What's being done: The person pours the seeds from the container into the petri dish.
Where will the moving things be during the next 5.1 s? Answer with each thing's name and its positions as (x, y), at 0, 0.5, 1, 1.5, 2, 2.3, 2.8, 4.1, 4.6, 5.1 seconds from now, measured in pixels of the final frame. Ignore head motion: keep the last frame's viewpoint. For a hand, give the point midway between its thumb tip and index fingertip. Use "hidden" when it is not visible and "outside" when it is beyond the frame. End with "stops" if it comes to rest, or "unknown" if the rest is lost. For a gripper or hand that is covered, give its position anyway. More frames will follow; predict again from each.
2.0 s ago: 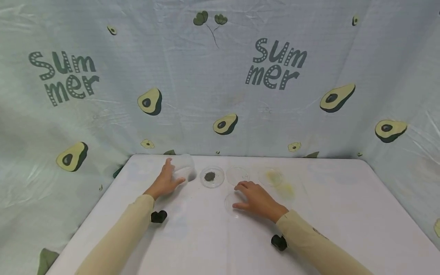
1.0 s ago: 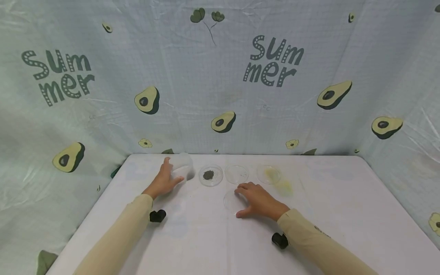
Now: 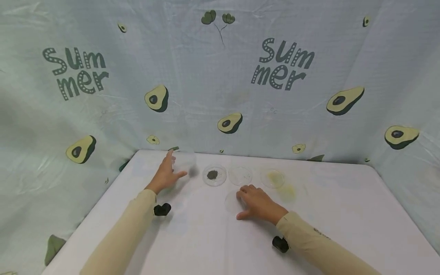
clear plastic seed container: (184, 164) (186, 160) (198, 157) (212, 156) (216, 157) (218, 156) (221, 158) (227, 163) stops
left hand: (176, 160) (178, 158) (190, 156) (204, 156) (208, 155) (210, 154) (213, 155) (223, 158) (225, 157) (227, 157)

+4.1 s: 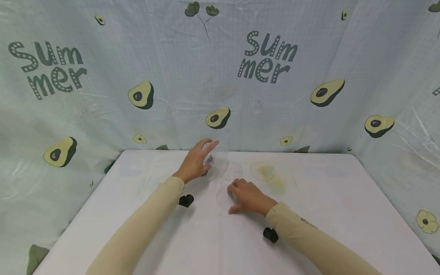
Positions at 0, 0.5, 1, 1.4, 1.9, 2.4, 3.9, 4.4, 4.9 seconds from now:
left hand: (212, 154) (215, 153) (216, 153) (216, 153) (219, 152) (220, 152) (221, 152) (216, 152) (212, 153)
right hand: (226, 203) (226, 202) (227, 201) (227, 201) (227, 201) (227, 201) (227, 202) (228, 195) (228, 192)

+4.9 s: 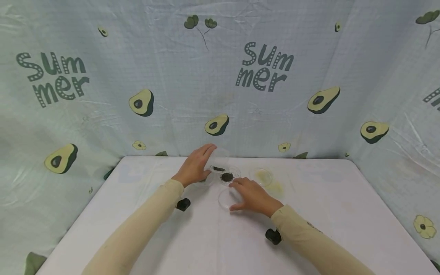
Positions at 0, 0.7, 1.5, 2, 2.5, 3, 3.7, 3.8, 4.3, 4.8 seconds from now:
clear plastic seed container: (218, 160) (209, 159) (198, 160) (189, 163) (182, 167) (177, 169) (176, 172) stops
clear petri dish lid: (231, 199) (230, 192) (229, 187) (228, 183) (226, 179) (228, 177) stops
left hand: (211, 159) (201, 159) (191, 161) (182, 164) (176, 166) (172, 169) (169, 171) stops
right hand: (227, 198) (226, 190) (224, 186) (223, 184) (222, 181) (223, 179) stops

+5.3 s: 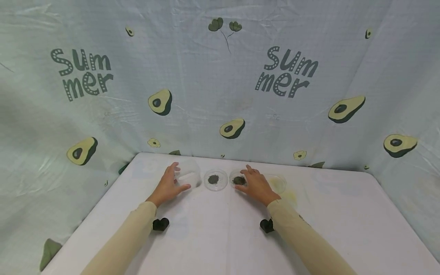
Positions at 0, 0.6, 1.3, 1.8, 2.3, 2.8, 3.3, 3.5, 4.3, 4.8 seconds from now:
right hand: (235, 179) (236, 180) (238, 181) (238, 181) (239, 180) (246, 180) (252, 181) (255, 181) (271, 183) (272, 184)

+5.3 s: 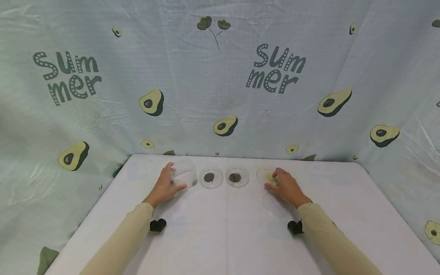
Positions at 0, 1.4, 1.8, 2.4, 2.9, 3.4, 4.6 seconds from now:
clear plastic seed container: (184, 173) (204, 161) (209, 161) (213, 159) (219, 159) (224, 159) (238, 158)
left hand: (177, 174) (197, 159) (201, 159) (206, 158) (212, 158) (216, 157) (231, 156)

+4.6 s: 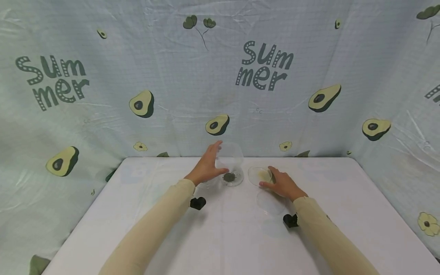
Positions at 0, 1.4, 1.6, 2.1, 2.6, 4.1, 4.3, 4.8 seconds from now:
clear plastic seed container: (230, 157) (241, 157) (242, 158) (244, 160) (247, 164) (255, 164) stops
left hand: (223, 156) (234, 155) (235, 156) (239, 157) (243, 160) (252, 161) (254, 161) (257, 163)

